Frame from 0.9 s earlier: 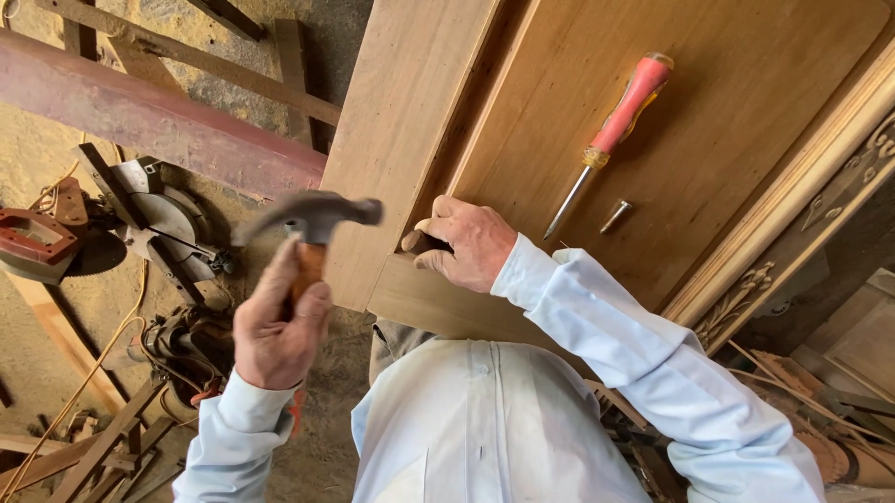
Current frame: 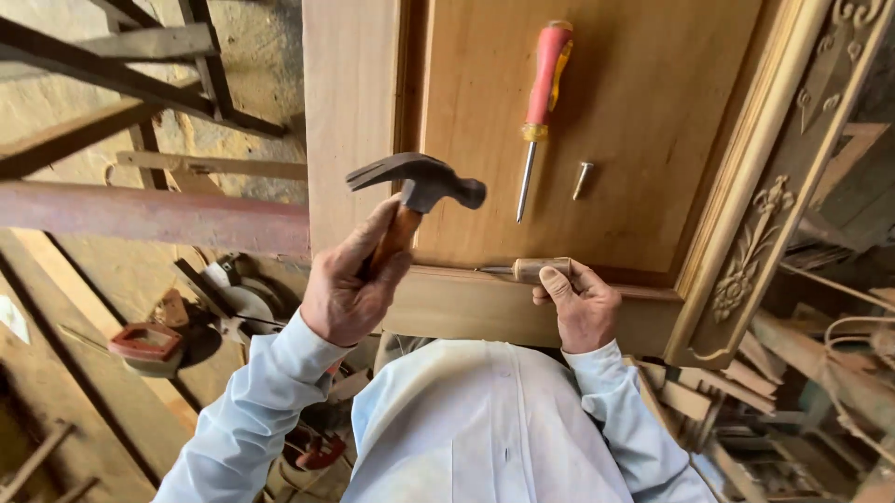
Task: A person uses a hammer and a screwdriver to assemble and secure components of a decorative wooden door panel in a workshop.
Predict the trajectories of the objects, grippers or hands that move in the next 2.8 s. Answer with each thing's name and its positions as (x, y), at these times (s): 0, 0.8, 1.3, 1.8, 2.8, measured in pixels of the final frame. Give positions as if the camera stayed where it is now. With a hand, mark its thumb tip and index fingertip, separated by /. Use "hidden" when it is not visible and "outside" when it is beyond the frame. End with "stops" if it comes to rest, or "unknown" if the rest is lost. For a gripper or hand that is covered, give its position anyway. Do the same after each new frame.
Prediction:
claw hammer with wooden handle: (411, 207) (599, 242) (623, 261) (630, 232) (629, 275)
left hand: (404, 252)/(395, 199) (544, 251)/(598, 223) (588, 234)/(578, 252) (575, 233)/(604, 227) (579, 271)/(571, 278)
right hand: (545, 267)/(550, 260) (532, 262)/(531, 269) (524, 276)/(521, 291) (551, 259)/(542, 277) (528, 287)/(518, 299)

